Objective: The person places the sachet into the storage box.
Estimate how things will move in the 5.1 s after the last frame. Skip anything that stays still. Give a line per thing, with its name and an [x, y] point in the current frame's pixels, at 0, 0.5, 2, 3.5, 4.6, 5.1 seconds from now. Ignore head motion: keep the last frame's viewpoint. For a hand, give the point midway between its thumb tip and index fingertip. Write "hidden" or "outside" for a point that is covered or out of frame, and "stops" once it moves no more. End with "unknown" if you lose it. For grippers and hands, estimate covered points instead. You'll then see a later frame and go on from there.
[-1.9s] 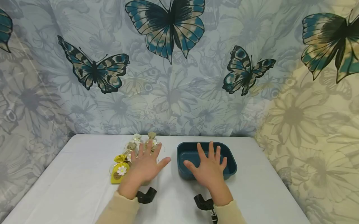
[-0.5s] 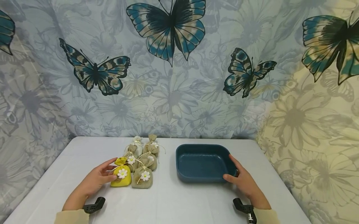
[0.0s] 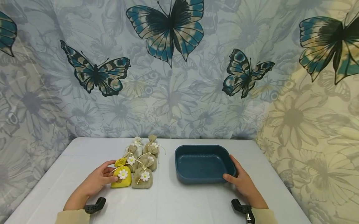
yellow sachet with white flower: [121, 176] [122, 176] [122, 179] [173, 147] [209, 156] [210, 159]
left hand: [122, 170] [123, 170] [128, 176] [177, 142] [215, 153] [214, 156]

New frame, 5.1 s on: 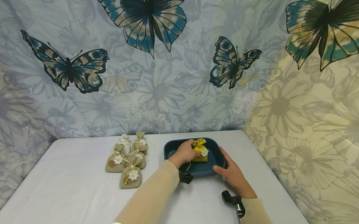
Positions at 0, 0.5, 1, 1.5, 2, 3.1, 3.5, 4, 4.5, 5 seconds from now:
yellow sachet with white flower: [200, 152] [201, 151] [207, 150] stops
left hand: [204, 149] [202, 152] [208, 152] [208, 151] [201, 151] [129, 165] [125, 167] [129, 170] [131, 172] [134, 175]

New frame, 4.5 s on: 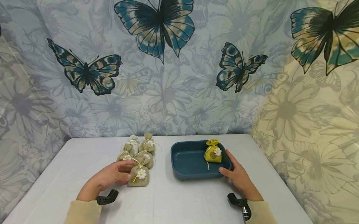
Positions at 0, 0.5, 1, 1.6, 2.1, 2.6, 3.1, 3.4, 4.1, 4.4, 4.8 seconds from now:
beige sachet with white flower: [139, 176] [139, 177] [140, 178] [141, 178] [141, 178] [142, 176] [141, 171] [142, 167] [162, 154] [178, 151] [191, 149]
left hand: [139, 171] [142, 173] [144, 176] [145, 177] [146, 177] [147, 174] [147, 169] [147, 166] [166, 155] [183, 150] [196, 149]

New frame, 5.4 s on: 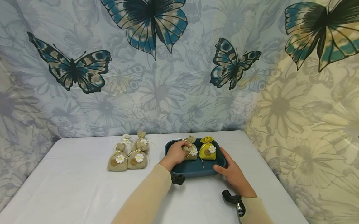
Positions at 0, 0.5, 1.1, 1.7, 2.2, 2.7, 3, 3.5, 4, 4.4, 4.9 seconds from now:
left hand: [192, 151] [196, 150] [198, 150] [196, 148] [183, 149] [151, 155] [132, 153] [116, 153] [106, 154] [107, 157] [112, 160]

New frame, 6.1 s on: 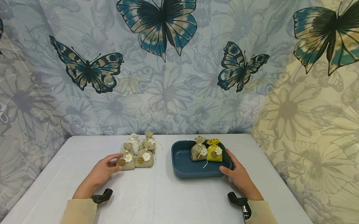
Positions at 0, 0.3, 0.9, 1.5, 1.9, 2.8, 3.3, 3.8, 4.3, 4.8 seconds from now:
beige sachet with white flower: [126, 160] [126, 160] [126, 161] [126, 162] [126, 162] [121, 163] [117, 161] [120, 155] [136, 156] [160, 155]
left hand: [127, 162] [127, 162] [127, 162] [128, 162] [129, 163] [124, 162] [120, 158] [123, 153] [138, 156] [163, 156]

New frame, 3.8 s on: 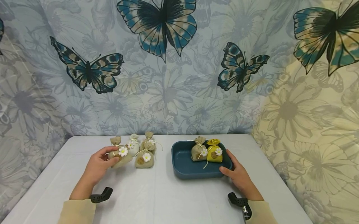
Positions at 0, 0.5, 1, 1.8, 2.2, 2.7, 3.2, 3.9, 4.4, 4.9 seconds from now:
beige sachet with white flower: [120, 156] [136, 157] [160, 156] [189, 159] [188, 157] [186, 155] [184, 153] stops
left hand: [123, 154] [138, 156] [163, 156] [193, 157] [193, 156] [190, 155] [188, 152] [183, 149] [173, 147] [152, 145]

